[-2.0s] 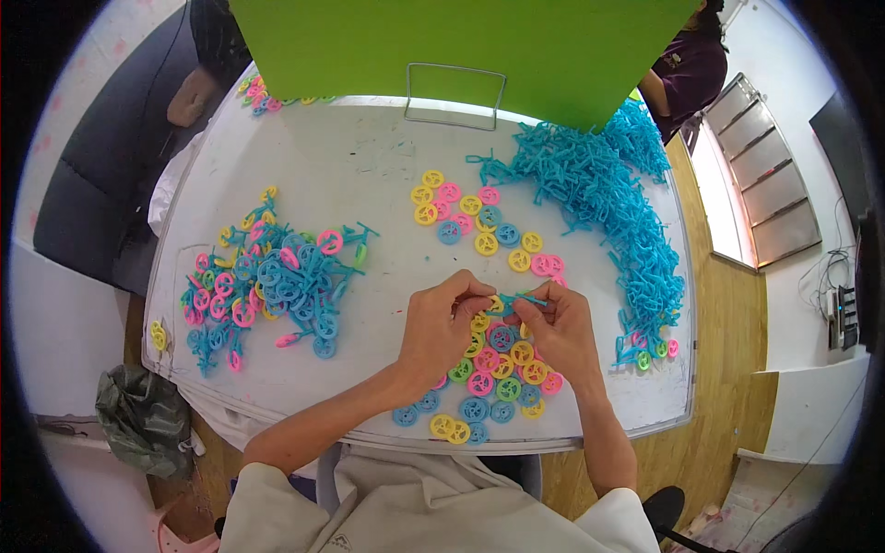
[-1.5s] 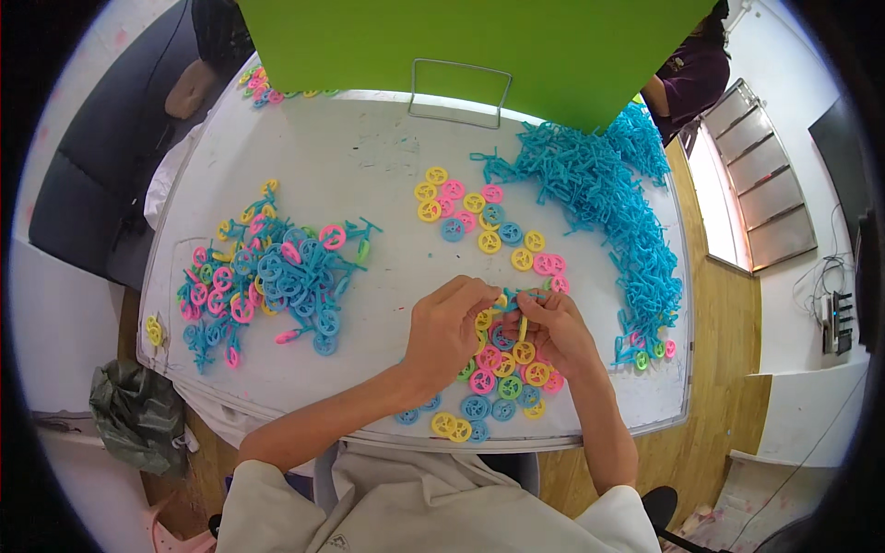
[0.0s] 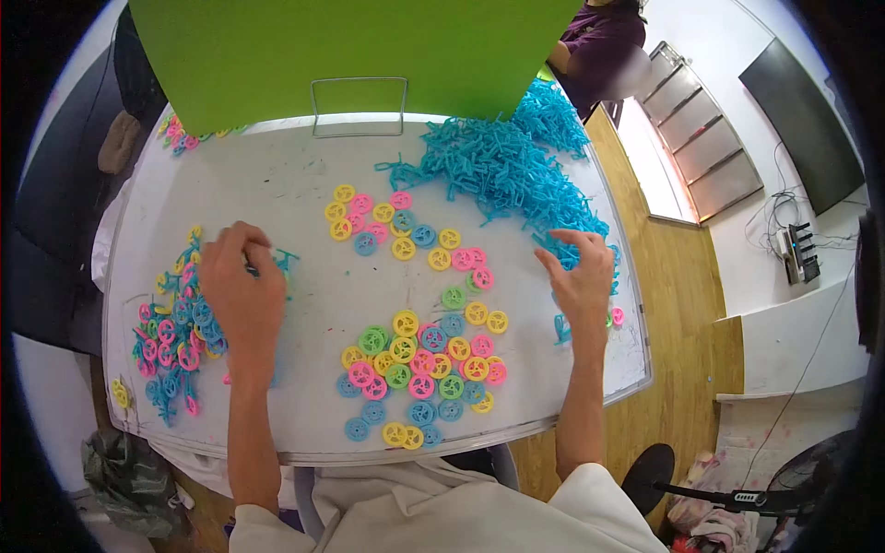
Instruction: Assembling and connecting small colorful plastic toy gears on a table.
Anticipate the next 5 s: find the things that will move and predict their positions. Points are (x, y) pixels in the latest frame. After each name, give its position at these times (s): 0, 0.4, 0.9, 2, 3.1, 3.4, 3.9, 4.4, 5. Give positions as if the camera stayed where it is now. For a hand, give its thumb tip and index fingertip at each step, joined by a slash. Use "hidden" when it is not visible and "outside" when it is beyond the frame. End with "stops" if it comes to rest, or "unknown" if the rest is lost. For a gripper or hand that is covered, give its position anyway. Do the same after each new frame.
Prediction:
blue plastic toy frame: hidden (556, 262) (552, 259) (454, 284) (443, 295) (439, 291) (426, 302) (413, 307) (453, 282)
yellow plastic wheel: (440, 259) (440, 259) hidden (414, 291) (409, 292) (414, 287) (418, 293) (397, 291) (442, 300)
left hand: (258, 249)/(266, 238) (334, 268)/(347, 245) (440, 282)/(441, 267) (418, 289)/(414, 287) (412, 293)/(405, 289) (405, 283)/(415, 269) (404, 294)/(414, 281) (397, 280)/(409, 276) (404, 287)/(401, 280)
right hand: (543, 251)/(555, 236) (544, 269)/(548, 252) (547, 261)/(552, 252) (435, 297)/(436, 282) (424, 305)/(425, 280) (434, 301)/(434, 285) (431, 307)/(435, 304) (431, 326)/(420, 308) (459, 289)/(461, 275)

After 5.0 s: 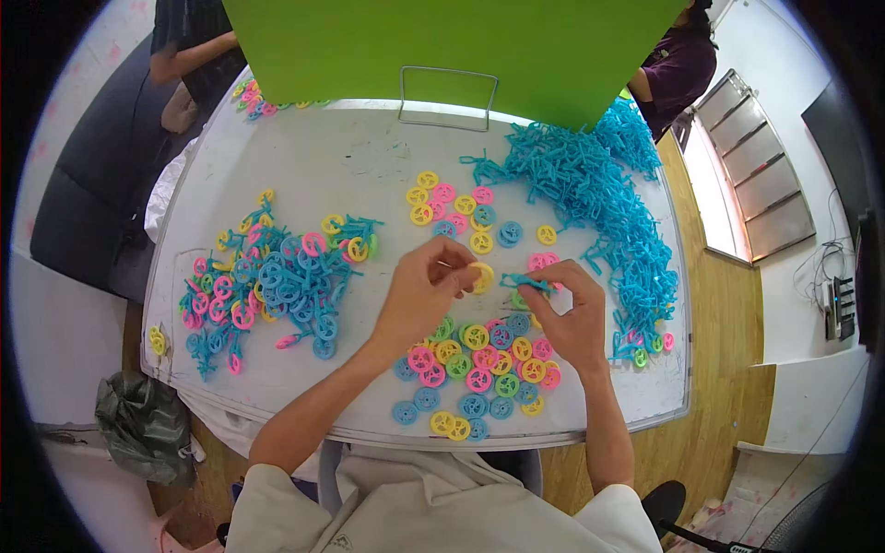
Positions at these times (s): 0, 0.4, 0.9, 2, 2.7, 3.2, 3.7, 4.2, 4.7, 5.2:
blue plastic toy frame: (526, 282) (511, 298) (512, 303) (521, 291) (512, 293) (523, 252) (323, 247) (319, 262) stops
yellow plastic wheel: (512, 298) (539, 309) (541, 309) (521, 321) (536, 317) (499, 245) (326, 272) (331, 281) stops
yellow plastic wheel: (480, 278) (480, 287) (476, 287) (492, 291) (481, 282) (480, 242) (298, 238) (298, 251) stops
yellow plastic wheel: (476, 336) (476, 336) (476, 336) (476, 336) (476, 336) (382, 335) (271, 329) (153, 339) stops
blue plastic toy frame: hidden hidden hidden hidden hidden hidden hidden hidden (599, 261) (547, 241)
left hand: (478, 279)/(475, 273) (481, 280)/(478, 280) (474, 283)/(472, 283) (475, 287)/(487, 283) (471, 275)/(477, 271) (484, 309)/(490, 290) (270, 343)/(262, 324) (154, 337)/(146, 328) (450, 274)/(465, 252) (470, 254)/(481, 237)
right hand: (530, 290)/(534, 276) (513, 303)/(510, 292) (511, 311)/(510, 302) (514, 296)/(511, 295) (506, 301)/(504, 291) (520, 262)/(520, 248) (327, 252)/(336, 241) (426, 257)/(426, 237) (599, 271)/(601, 252) (553, 248)/(547, 242)

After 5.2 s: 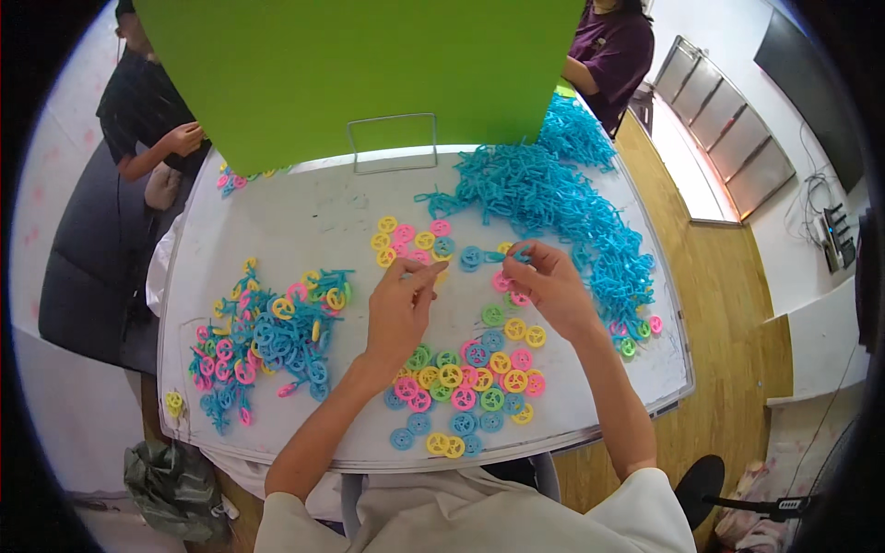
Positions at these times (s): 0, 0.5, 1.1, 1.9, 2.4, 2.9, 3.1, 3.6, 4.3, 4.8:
blue plastic toy frame: (503, 257) (477, 288) (471, 303) (477, 296) (476, 297) (482, 298) (477, 298) (482, 299) (513, 283) (496, 282)
yellow plastic wheel: (440, 274) (452, 298) (444, 300) (452, 300) (453, 306) (454, 303) (451, 305) (456, 307) (495, 298) hidden
left hand: (434, 284)/(443, 266) (448, 293)/(456, 281) (446, 296)/(456, 296) (447, 302)/(460, 288) (439, 301)/(451, 299) (442, 297)/(451, 298) (438, 302)/(447, 297) (446, 303)/(451, 304) (471, 329)/(459, 303) (463, 369)/(459, 355)
right hand: (509, 263)/(504, 258) (472, 294)/(467, 284) (472, 308)/(467, 295) (470, 308)/(470, 302) (470, 298)/(465, 306) (470, 300)/(470, 306) (472, 301)/(466, 306) (473, 301)/(473, 305) (506, 274)/(501, 253) (486, 283)/(478, 283)

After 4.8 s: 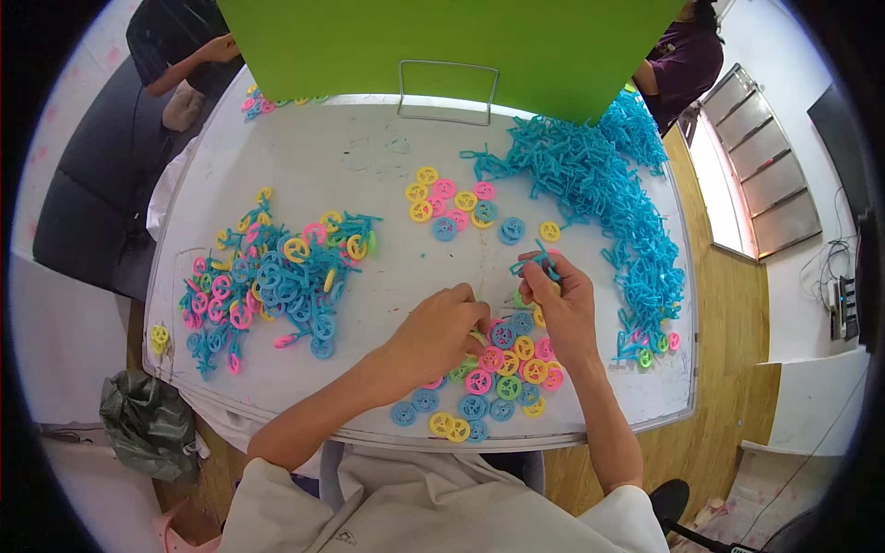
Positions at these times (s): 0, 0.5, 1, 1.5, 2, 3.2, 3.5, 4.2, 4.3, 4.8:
blue plastic toy frame: (538, 263) (547, 273) (520, 278) (516, 286) (514, 286) (500, 287) (493, 292) hidden hidden hidden
yellow plastic wheel: (477, 340) (479, 276) (485, 270) (479, 276) (482, 278) (487, 277) (480, 275) (307, 242) (311, 245) (334, 264)
blue plastic wheel: (444, 228) (444, 228) (444, 228) (444, 228) (444, 228) (444, 228) (444, 228) (444, 228) (444, 228) (458, 249)
left hand: (482, 348)/(480, 332) (481, 278)/(480, 266) (483, 265)/(481, 266) (482, 269)/(478, 271) (480, 271)/(475, 269) (475, 274)/(484, 264) (476, 264)/(488, 261) (285, 225)/(294, 220) (321, 217)/(329, 207) (467, 273)/(474, 249)
right hand: (529, 262)/(518, 260) (525, 270)/(522, 266) (506, 283)/(510, 271) (493, 292)/(500, 283) (490, 289)/(495, 280) (498, 289)/(506, 284) (506, 298)/(503, 274) (577, 243)/(583, 224) (569, 226)/(575, 208) (602, 210)/(598, 206)

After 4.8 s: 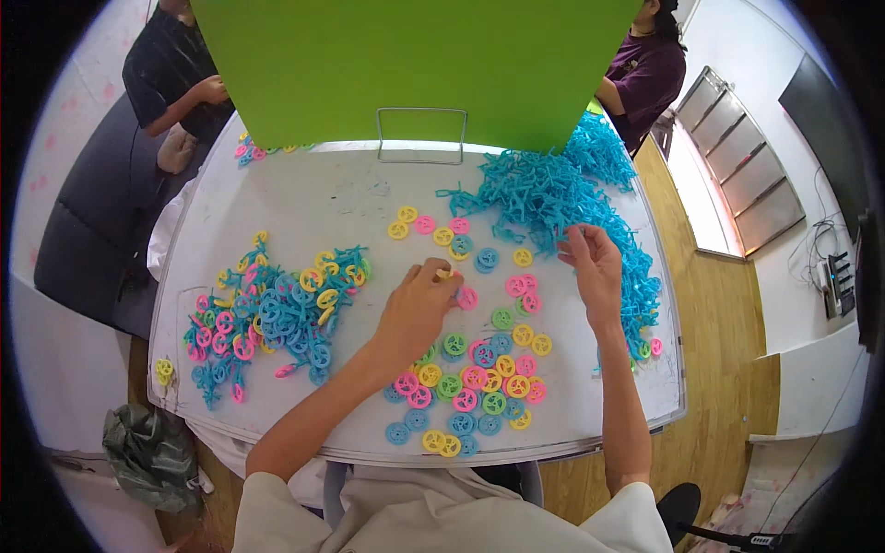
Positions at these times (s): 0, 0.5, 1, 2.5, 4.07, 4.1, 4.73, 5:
blue plastic toy frame: (560, 243) (494, 302) (487, 303) (495, 296) (504, 278) (505, 277) (525, 266) (527, 262)
blue plastic wheel: (438, 280) (452, 300) (455, 308) (468, 305) hidden hidden hidden (531, 294)
left hand: (450, 302)/(454, 280) (457, 287)/(455, 288) (457, 291)/(455, 292) (452, 304)/(464, 297) (484, 278)/(491, 265) (483, 279)/(490, 267) (500, 276)/(506, 267) (491, 269)/(489, 250)
right hand: (570, 232)/(567, 229) (516, 284)/(505, 286) (485, 322)/(479, 294) (484, 302)/(487, 307) (506, 282)/(516, 267) (505, 281)/(514, 267) (517, 266)/(518, 253) (527, 263)/(527, 250)

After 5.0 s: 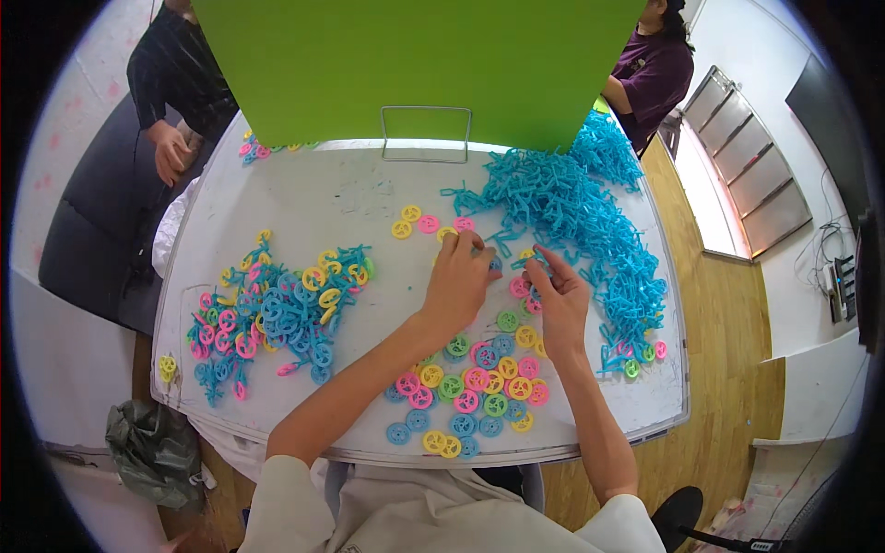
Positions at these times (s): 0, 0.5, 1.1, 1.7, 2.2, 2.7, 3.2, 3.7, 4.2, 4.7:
blue plastic toy frame: (531, 263) (504, 280) (493, 290) (494, 303) (500, 295) (498, 299) (499, 302) (500, 295) (509, 293) (503, 300)
blue plastic wheel: (535, 294) hidden hidden (500, 330) (495, 324) (493, 328) (495, 335) (509, 319) (524, 301) (517, 305)
blue plastic wheel: (494, 264) (470, 283) (467, 289) (477, 289) (479, 289) (476, 294) (479, 299) (481, 293) (491, 299) (483, 304)
left hand: (495, 269)/(494, 250) (476, 285)/(481, 278) (459, 299)/(468, 287) (468, 294)/(482, 272) (469, 287)/(476, 276) (469, 290)/(476, 283) (470, 297)/(476, 288) (472, 297)/(474, 290) (481, 300)/(486, 287) (475, 309)/(473, 298)
right hand: (531, 264)/(532, 250) (500, 288)/(497, 275) (485, 299)/(488, 283) (492, 296)/(486, 282) (490, 300)/(492, 289) (489, 301)/(493, 293) (493, 298)/(495, 297) (492, 302)/(496, 289) (502, 305)/(514, 261) (497, 309)/(489, 274)

